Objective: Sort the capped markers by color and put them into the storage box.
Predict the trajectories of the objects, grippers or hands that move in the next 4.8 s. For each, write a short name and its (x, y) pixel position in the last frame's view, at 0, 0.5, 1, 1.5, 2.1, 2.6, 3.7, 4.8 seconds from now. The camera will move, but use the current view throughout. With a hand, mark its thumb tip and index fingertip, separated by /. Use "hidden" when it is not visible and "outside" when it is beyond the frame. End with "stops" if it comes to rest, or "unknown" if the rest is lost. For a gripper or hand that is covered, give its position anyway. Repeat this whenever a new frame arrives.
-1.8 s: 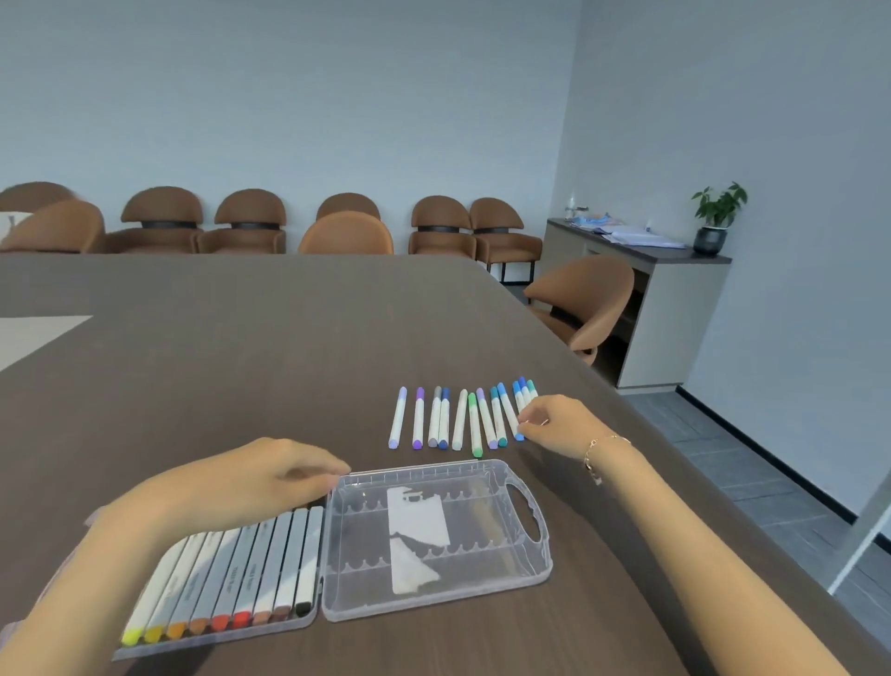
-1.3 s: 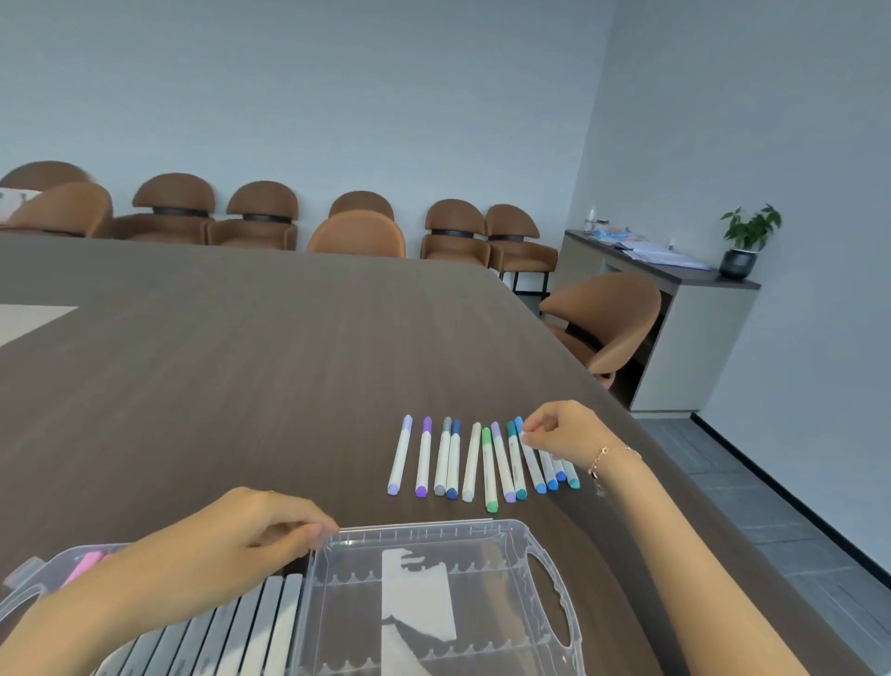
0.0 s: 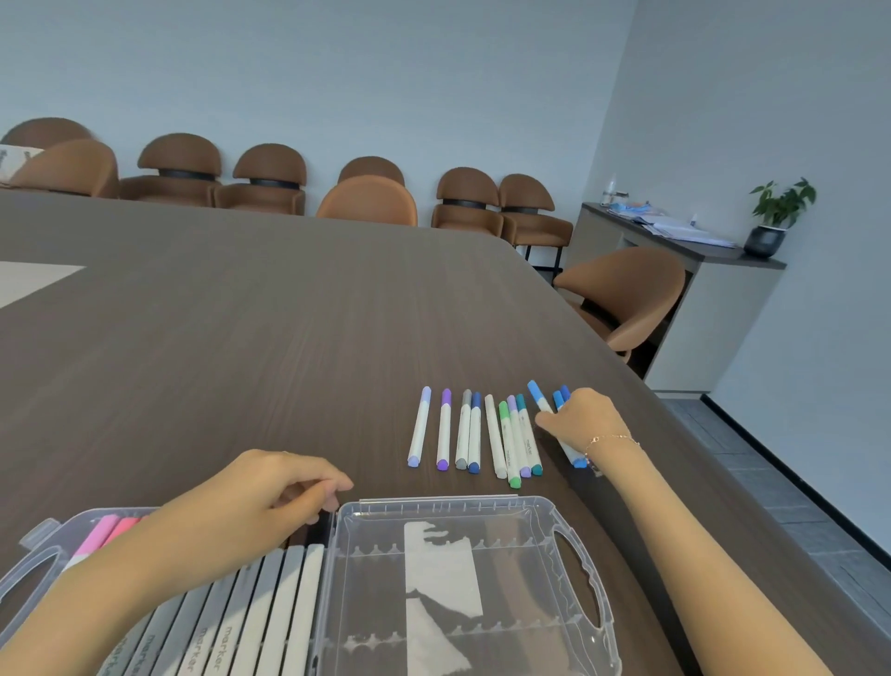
light blue capped marker: (553, 420) (418, 522) (337, 611) (337, 619) (341, 592) stops
medium blue capped marker: (561, 404) (561, 404) (561, 404) (561, 404) (568, 428) (565, 414) (364, 603) hidden
royal blue capped marker: (568, 397) (568, 397) (568, 397) (568, 397) (568, 397) (568, 397) (568, 397) (581, 424)
left hand: (334, 483)/(363, 492) (368, 585)/(398, 552) (344, 670)/(373, 624) outside/(375, 623) (344, 534)/(362, 538) (341, 557)/(372, 541) outside/(418, 658) (464, 469)/(469, 473)
right hand: (537, 407)/(557, 424) (400, 506)/(404, 429) (330, 581)/(336, 490) (335, 562)/(338, 502) (563, 415)/(576, 418) (551, 408)/(567, 421) (356, 548)/(357, 500) (572, 404)/(586, 406)

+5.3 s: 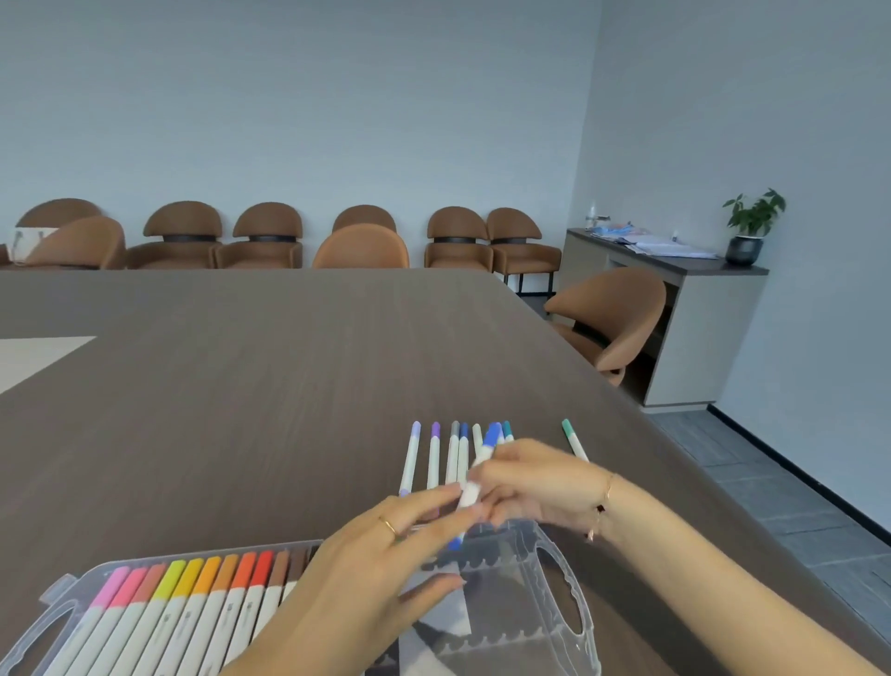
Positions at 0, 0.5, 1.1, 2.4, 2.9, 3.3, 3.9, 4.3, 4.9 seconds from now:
royal blue capped marker: (473, 485) (377, 622) (374, 615) stops
light green capped marker: (493, 471) (493, 471) (493, 471) (494, 467) (469, 466) (396, 582) (400, 612) stops
left hand: (478, 583)/(498, 515) (388, 663)/outside (395, 646)/outside (401, 492)/(421, 491) (476, 418)/(465, 406) (416, 484)/(411, 502) (416, 537)/(420, 505) (408, 545)/(416, 518) (399, 526)/(412, 508)
right hand: (468, 476)/(463, 493) (375, 561)/(374, 533) (352, 586)/(359, 521) (486, 465)/(498, 462) (467, 469)/(476, 488) (372, 577)/(398, 609) (362, 603)/(395, 574) (363, 616)/(411, 624) (583, 450)/(597, 459)

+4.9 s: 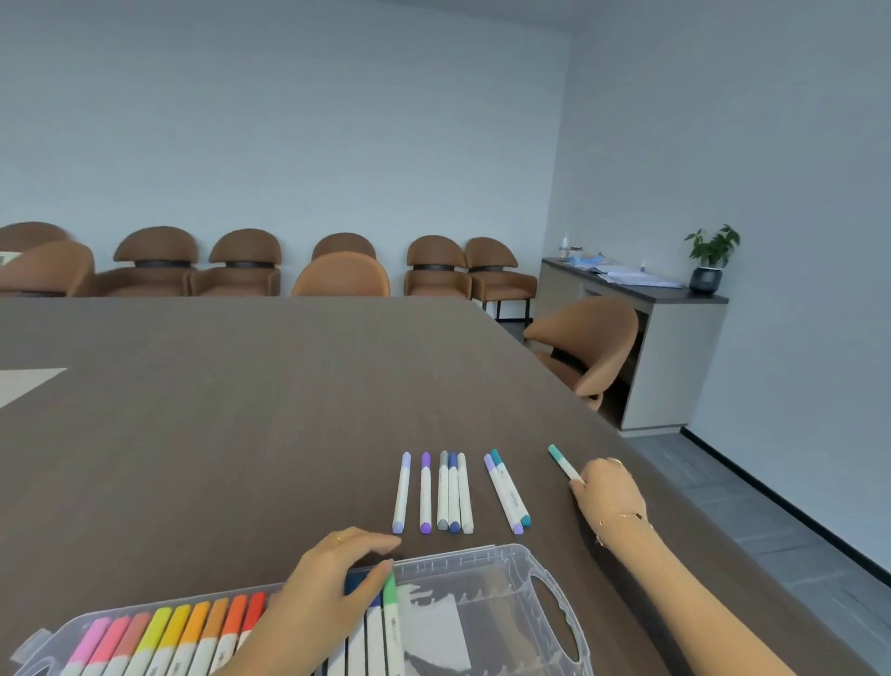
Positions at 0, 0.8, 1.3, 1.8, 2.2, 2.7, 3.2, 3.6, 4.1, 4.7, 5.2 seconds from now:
sea green capped marker: (575, 478) (431, 634) (419, 646) (415, 653) stops
dark teal capped marker: (511, 488) (511, 488) (511, 488) (511, 488) (515, 490) (500, 480) (437, 654) (432, 656) (433, 661) (430, 639) (430, 631)
left hand: (395, 563)/(410, 543) (431, 555)/(421, 544) (420, 565)/(419, 546) (429, 488)/(436, 487) (512, 448)/(506, 441) (495, 412)/(489, 409) (436, 560)/(442, 549) (442, 563)/(442, 555) (442, 562)/(438, 547) (398, 471)/(389, 494) (417, 464)/(397, 482)
right hand: (570, 478)/(584, 487) (416, 631)/(423, 646) (389, 644)/(421, 646) (459, 528)/(469, 547) (520, 488)/(526, 504) (495, 484)/(493, 497) (425, 643)/(440, 675) (411, 643)/(445, 663) (406, 649)/(415, 636) (451, 601)/(464, 630) (428, 635)/(394, 567)

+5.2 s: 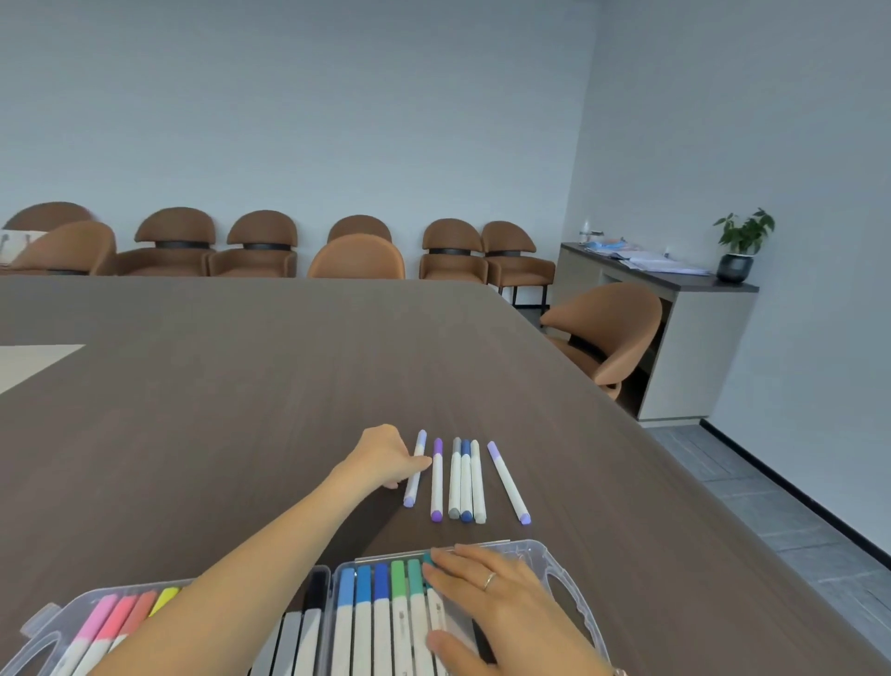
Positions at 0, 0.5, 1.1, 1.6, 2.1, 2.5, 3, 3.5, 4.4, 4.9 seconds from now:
dark teal capped marker: (439, 623) (441, 647) stops
pale lavender capped marker: (415, 468) (428, 465) (475, 617) (463, 661) (464, 666) (457, 651) stops
lilac capped marker: (510, 482) (510, 482) (510, 482) (510, 482) (510, 482) (510, 477) (510, 605) (482, 674) (465, 675) (465, 675)
left hand: (429, 450)/(407, 467) (433, 455)/(425, 467) (472, 527)/(464, 492) (463, 563)/(460, 549) (461, 571)/(459, 546) (472, 449)/(477, 449) (507, 497)/(500, 497) (475, 549)/(478, 540) (418, 444)/(412, 470) (436, 450)/(419, 451)
right hand: (437, 631)/(403, 555) (466, 536)/(455, 513) (468, 635)/(468, 580) (444, 662)/(445, 591) (444, 674)/(442, 610) (508, 481)/(524, 479) (496, 591)/(503, 570) (468, 625)/(477, 612) (474, 596)/(481, 602) (499, 552)/(485, 541)

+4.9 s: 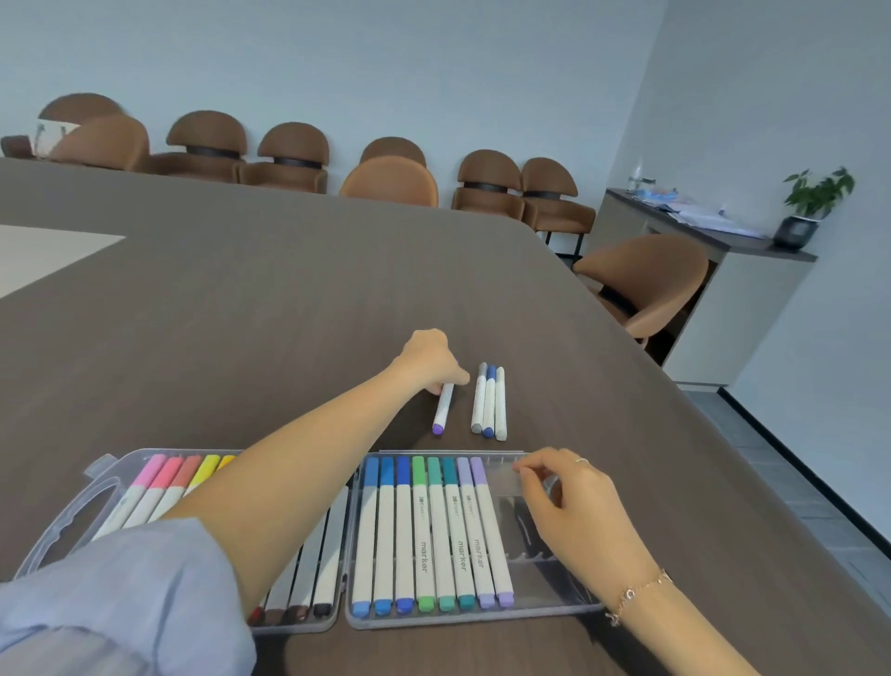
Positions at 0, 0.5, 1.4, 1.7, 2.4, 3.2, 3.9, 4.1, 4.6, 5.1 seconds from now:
purple capped marker: (445, 399) (532, 509) (513, 532) (508, 532) (507, 532) (507, 532) (509, 538) (509, 539) (510, 535) (521, 519)
left hand: (463, 372)/(448, 369) (532, 445)/(526, 431) (519, 470)/(509, 453) (521, 474)/(508, 464) (416, 441)/(420, 446) (424, 448)/(425, 456) (496, 468)/(507, 461) (500, 465)/(505, 457) (510, 453)/(510, 441) (517, 471)/(519, 458)
right hand: (519, 465)/(506, 454) (513, 487)/(515, 456) (495, 525)/(496, 488) (498, 527)/(495, 495) (493, 532)/(489, 487) (428, 625)/(413, 520) (494, 499)/(524, 546) (498, 510)/(527, 553) (504, 504)/(522, 538) (511, 500)/(533, 524)

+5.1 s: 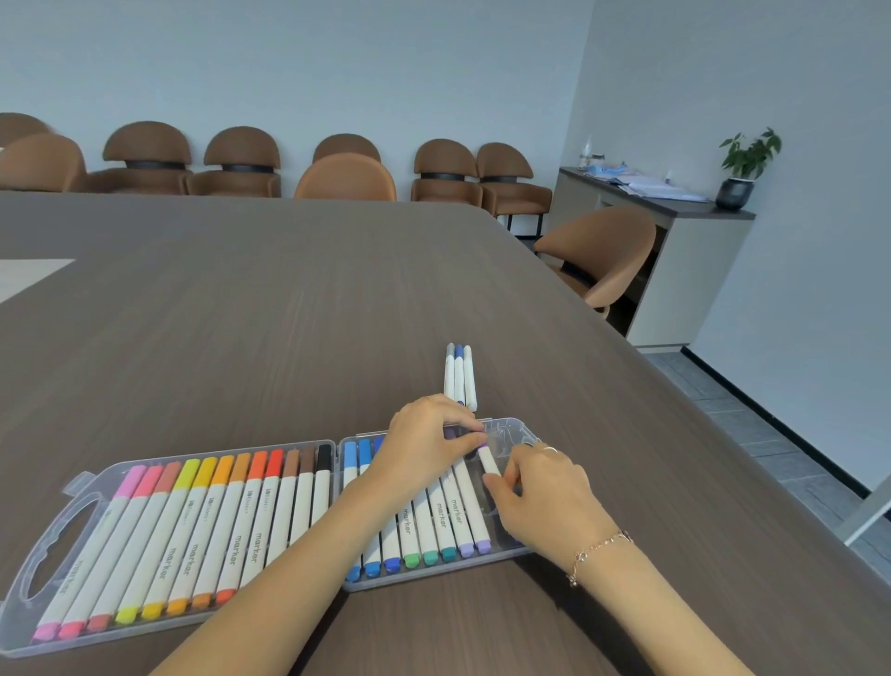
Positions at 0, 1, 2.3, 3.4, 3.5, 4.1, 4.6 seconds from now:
pale lavender capped marker: (454, 500) (454, 500) (454, 500) (472, 488) (477, 489) (467, 466) (458, 443)
lilac capped marker: (468, 498) (461, 498) (475, 468) (469, 445) stops
purple capped marker: (494, 475) (482, 436) stops
left hand: (487, 434)/(489, 423) (447, 416)/(460, 416) (488, 438)/(483, 433) (451, 425)/(456, 424) (458, 424)/(461, 423) (472, 432)/(468, 428) (435, 423)/(439, 427)
right hand: (483, 460)/(504, 478) (441, 473)/(465, 476) (478, 457)/(474, 454) (456, 470)/(481, 486) (467, 468)/(488, 487) (456, 459)/(461, 461) (428, 472)/(456, 482)

